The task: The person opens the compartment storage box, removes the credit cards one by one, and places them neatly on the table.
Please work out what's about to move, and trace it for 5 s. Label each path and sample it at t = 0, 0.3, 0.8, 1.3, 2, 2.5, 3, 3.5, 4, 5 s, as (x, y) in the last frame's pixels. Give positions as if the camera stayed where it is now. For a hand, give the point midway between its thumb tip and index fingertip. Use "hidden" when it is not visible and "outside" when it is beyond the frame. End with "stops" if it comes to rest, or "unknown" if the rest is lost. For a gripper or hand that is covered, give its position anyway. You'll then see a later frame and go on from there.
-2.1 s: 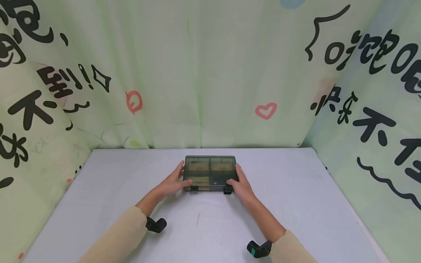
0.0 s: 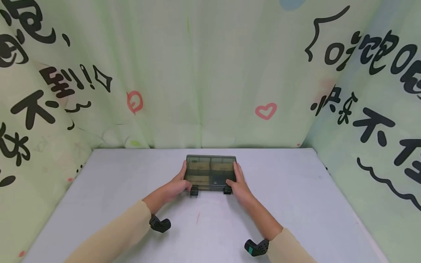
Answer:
right hand: (236, 169) (236, 169) (238, 175) (239, 175) (241, 169) (243, 161) (244, 154) (242, 151) (240, 155) (237, 159)

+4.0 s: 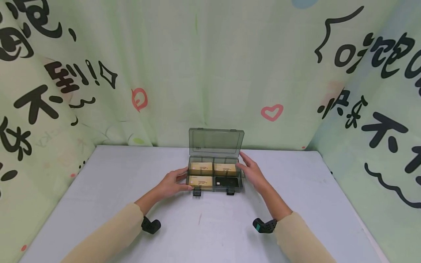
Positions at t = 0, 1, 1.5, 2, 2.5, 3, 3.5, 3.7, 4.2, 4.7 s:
right hand: (244, 156) (240, 160) (240, 163) (237, 163) (236, 163) (236, 164) (235, 165) stops

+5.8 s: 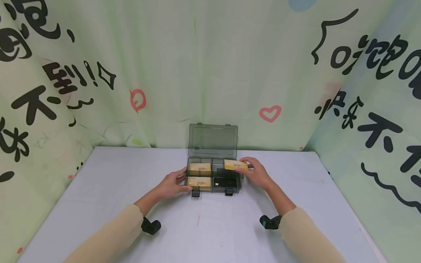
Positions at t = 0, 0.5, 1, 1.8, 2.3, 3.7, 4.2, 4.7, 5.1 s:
yellow credit card: (236, 165) (246, 166) (250, 169) (250, 172) stops
right hand: (242, 164) (252, 165) (257, 167) (255, 173) (258, 173) (244, 161) (233, 161) (226, 162) (222, 162)

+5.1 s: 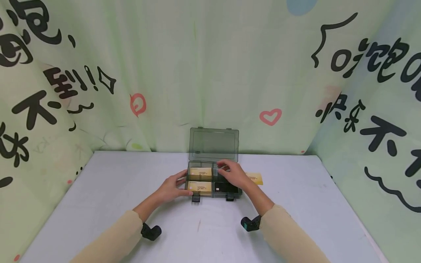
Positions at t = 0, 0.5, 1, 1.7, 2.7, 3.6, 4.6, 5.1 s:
right hand: (222, 166) (216, 167) (213, 169) (211, 169) (210, 171) stops

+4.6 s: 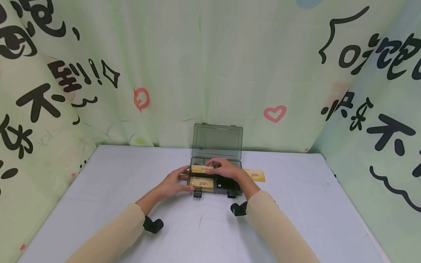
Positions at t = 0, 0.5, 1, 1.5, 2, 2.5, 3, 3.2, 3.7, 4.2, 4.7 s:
yellow credit card: (203, 169) (202, 169) (203, 166) (210, 163) (223, 165) (237, 167) (244, 170) (248, 172) (257, 180) (259, 187) (258, 189)
right hand: (211, 168) (210, 169) (211, 168) (217, 165) (231, 167) (244, 168) (252, 172) (256, 174) (265, 181) (267, 186) (265, 188)

